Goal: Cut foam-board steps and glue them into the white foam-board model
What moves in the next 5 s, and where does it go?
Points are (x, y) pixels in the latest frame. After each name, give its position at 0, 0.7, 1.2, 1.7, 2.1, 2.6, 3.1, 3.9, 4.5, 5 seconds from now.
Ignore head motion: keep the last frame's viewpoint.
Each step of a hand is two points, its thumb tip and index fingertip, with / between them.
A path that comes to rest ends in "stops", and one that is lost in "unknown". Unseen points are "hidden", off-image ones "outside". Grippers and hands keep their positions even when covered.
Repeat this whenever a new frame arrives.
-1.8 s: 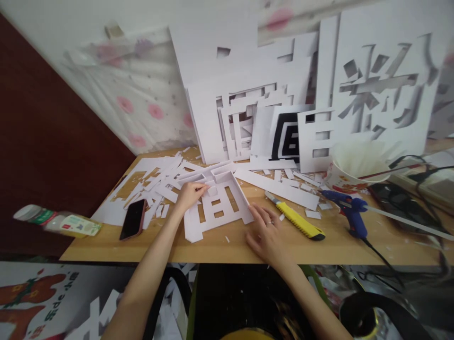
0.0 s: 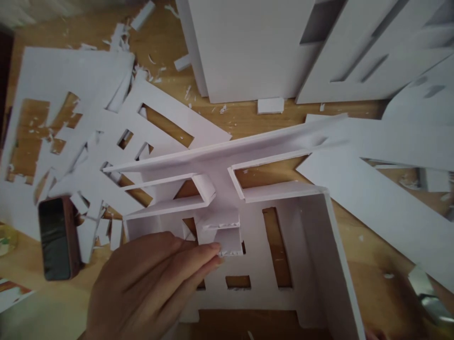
yellow utility knife: (438, 312) (438, 312) (438, 312) (438, 312) (438, 312) (400, 282) outside outside outside outside
long white foam-board strip: (394, 222) (394, 222) (394, 222) (394, 222) (394, 222) (394, 222) (400, 221) outside (330, 307) (286, 311)
left hand: (195, 263)/(217, 246) (201, 268)/(226, 242) (186, 265)/(207, 244) (198, 253)/(207, 250) (193, 289)/(181, 290) unknown

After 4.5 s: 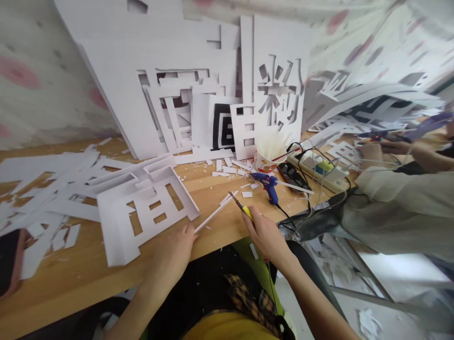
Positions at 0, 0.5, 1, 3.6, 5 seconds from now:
yellow utility knife: (247, 212) (236, 218) (239, 222) (227, 218) (233, 220)
long white foam-board strip: (212, 216) (193, 227) (212, 214) hidden (207, 171)
small white foam-board rectangle: hidden hidden hidden (233, 197) (139, 190)
left hand: (194, 233)/(190, 241) (163, 251)/(169, 252) (189, 233)/(195, 231) unknown
right hand: (244, 215)/(245, 219) (232, 221)/(232, 224) (237, 227)/(237, 227) (237, 228)/(234, 224) (238, 227)/(236, 228)

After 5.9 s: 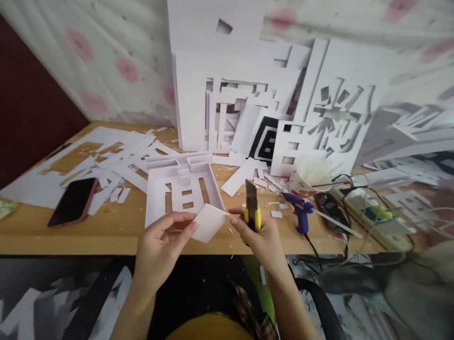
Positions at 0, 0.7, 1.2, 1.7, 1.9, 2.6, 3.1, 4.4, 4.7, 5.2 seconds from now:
yellow utility knife: (253, 215) (294, 206) (266, 243) (266, 235) (267, 242) (298, 285) (299, 287) (269, 265) (262, 263) (262, 262)
small white foam-board rectangle: (209, 223) (165, 206) (176, 179) (177, 185) (180, 185) (180, 185) (179, 187) (172, 257) (196, 272) (202, 273)
left hand: (197, 221)/(193, 218) (154, 211)/(154, 202) (171, 182)/(175, 183) (171, 185)/(172, 185) (171, 185)/(171, 185) (172, 185)/(170, 185) (171, 185)/(171, 186) (181, 217)/(192, 219) (237, 230)/(240, 229) (246, 227)/(240, 238)
right hand: (230, 216)/(229, 215) (272, 202)/(276, 208) (249, 238)/(251, 241) (262, 199)/(270, 212) (262, 203)/(272, 219) (283, 208)/(280, 239) (292, 211)/(294, 233) (256, 215)/(266, 233) (247, 219)/(258, 232) (246, 218)/(256, 233)

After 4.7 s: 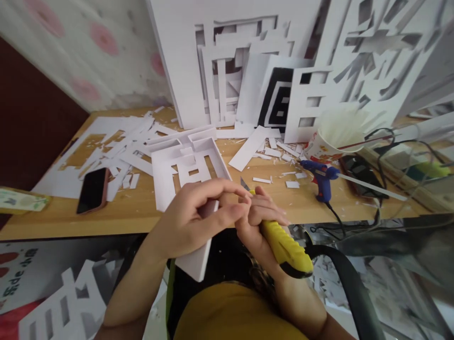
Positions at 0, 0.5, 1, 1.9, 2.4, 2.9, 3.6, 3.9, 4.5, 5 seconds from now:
small white foam-board rectangle: (198, 250) (205, 251) (198, 246) (216, 244) (209, 245) (205, 268) (241, 291) (242, 289) (241, 290) (241, 283)
left hand: (243, 204)/(248, 202) (254, 199)/(249, 212) (253, 207)/(248, 213) (259, 189)/(241, 212) (260, 199)/(241, 210) (259, 233)/(261, 203) (252, 222)/(273, 208) (250, 224)/(270, 205) (254, 229)/(267, 204) (247, 218)/(265, 207)
right hand: (257, 192)/(271, 204) (256, 191)/(269, 206) (254, 189)/(272, 205) (253, 187)/(266, 202) (249, 188)/(263, 201) (252, 191)/(262, 200) (259, 194)/(232, 211) (259, 196)/(233, 207) (256, 195)/(242, 210) (262, 191)/(272, 209)

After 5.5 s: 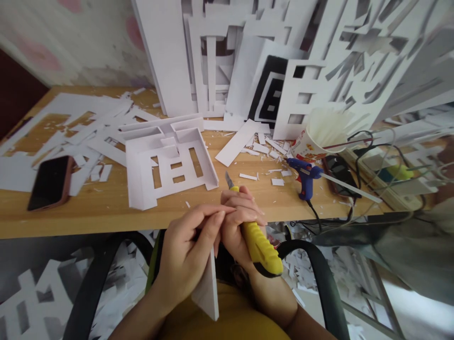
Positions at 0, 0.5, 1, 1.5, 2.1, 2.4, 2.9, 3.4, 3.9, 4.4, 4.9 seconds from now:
yellow utility knife: (254, 238) (264, 222) (211, 233) (222, 220) (210, 233) (210, 230) (247, 216) (255, 223) (197, 210) (194, 186) (193, 185)
small white foam-board rectangle: (208, 285) (189, 250) (174, 240) (158, 171) (172, 152) stops
left hand: (219, 211)/(230, 212) (187, 206)/(182, 225) (156, 211)/(161, 210) (139, 173)/(141, 168) (162, 150)/(165, 149) (164, 150)/(167, 149) stops
right hand: (240, 190)/(248, 211) (240, 213)/(247, 226) (178, 249)/(188, 247) (198, 220)/(201, 210) (190, 235)/(193, 229) (192, 233)/(195, 217) (246, 179)/(252, 196) (248, 179)/(259, 196) (184, 213)/(190, 192) (183, 191)/(186, 172) (179, 187)/(184, 170)

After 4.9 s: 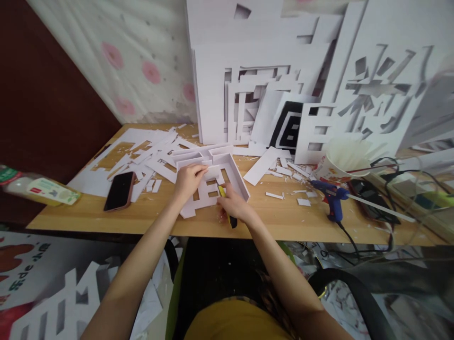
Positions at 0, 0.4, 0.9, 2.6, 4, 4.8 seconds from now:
yellow utility knife: (226, 199) (227, 199) (226, 200) (224, 197) (264, 218) (264, 217)
small white foam-board rectangle: (213, 172) (212, 172) (212, 173) hidden (233, 206) (232, 218)
right hand: (215, 199)/(218, 187) (217, 200)/(219, 186) (218, 200)/(219, 187) (218, 200)/(215, 185) (251, 213)/(250, 215) (248, 211)/(255, 227)

